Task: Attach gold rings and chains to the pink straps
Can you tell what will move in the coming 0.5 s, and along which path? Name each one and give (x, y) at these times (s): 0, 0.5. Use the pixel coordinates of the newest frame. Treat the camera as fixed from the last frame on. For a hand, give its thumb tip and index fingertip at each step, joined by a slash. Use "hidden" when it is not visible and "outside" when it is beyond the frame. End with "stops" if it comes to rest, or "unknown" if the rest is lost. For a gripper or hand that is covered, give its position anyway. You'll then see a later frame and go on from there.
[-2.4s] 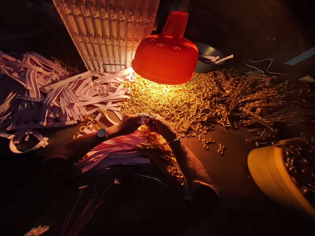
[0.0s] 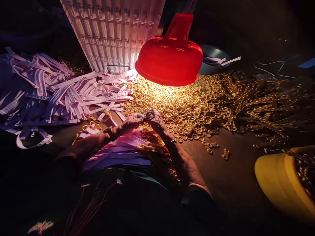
pink strap: (140, 117) (141, 125)
right hand: (145, 110)/(148, 117) (140, 130)/(145, 127)

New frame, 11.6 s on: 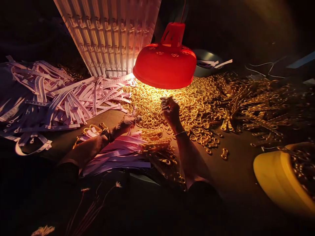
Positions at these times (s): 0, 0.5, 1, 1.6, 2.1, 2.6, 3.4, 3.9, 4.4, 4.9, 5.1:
pink strap: (131, 125) (135, 118) (137, 117) (139, 115) (142, 116) (138, 118) (144, 117) (144, 119) (143, 114) (140, 154) (137, 159)
gold ring link: (164, 99) (141, 116) (149, 117) (148, 117) (147, 118) (146, 118) (153, 114) (151, 116) (151, 113) (147, 152) (145, 154)
left hand: (141, 120)/(135, 122) (145, 114)/(143, 116) unknown
right hand: (161, 101)/(159, 100) (143, 111)/(143, 118) (149, 116)/(153, 122) (148, 113)/(150, 120) (144, 115)/(149, 120) (144, 118)/(146, 119) (153, 110)/(154, 116) (153, 110)/(154, 116) (147, 115)/(150, 113) (139, 160)/(146, 156) (136, 162)/(141, 159)

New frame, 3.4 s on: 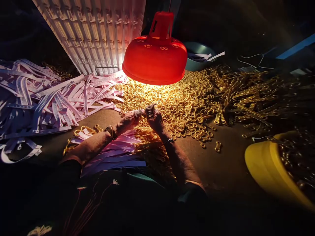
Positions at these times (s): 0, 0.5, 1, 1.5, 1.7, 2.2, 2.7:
bundle of pink straps with gold chains: (118, 151) (118, 151) (118, 151) (118, 151) (118, 151) (118, 151) (109, 158)
pink strap: (137, 115) (137, 117) (136, 112) (132, 153) (130, 159) (126, 150) (120, 139)
gold ring link: (146, 111) (144, 113) (143, 111) (141, 151) (138, 153) hidden hidden
left hand: (144, 112)/(138, 115) (144, 116)/(138, 118) (141, 113)/(137, 117) (138, 158)/(135, 160) (135, 160)/(132, 162) (132, 151)/(128, 153) (112, 140)/(105, 139)
right hand: (145, 107)/(148, 113) (146, 107)/(147, 114) (140, 113)/(143, 111) (132, 160)/(139, 155) (129, 162)/(134, 158) (126, 157)/(132, 150) (124, 152)/(130, 138)

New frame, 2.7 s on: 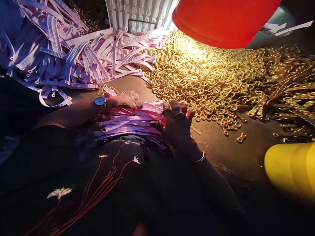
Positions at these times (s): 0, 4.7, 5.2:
bundle of pink straps with gold chains: (135, 121) (101, 108) (101, 108)
right hand: (153, 118)/(161, 107) (118, 120)/(118, 120) unknown

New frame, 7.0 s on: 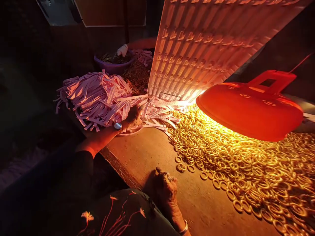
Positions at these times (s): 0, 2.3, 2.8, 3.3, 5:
bunch of loose pink straps: (138, 111) hidden (157, 149) hidden (154, 125)
right hand: (162, 179)/(158, 170) (161, 183)/(155, 174) (156, 178)/(152, 169) (157, 182)/(153, 169) unknown

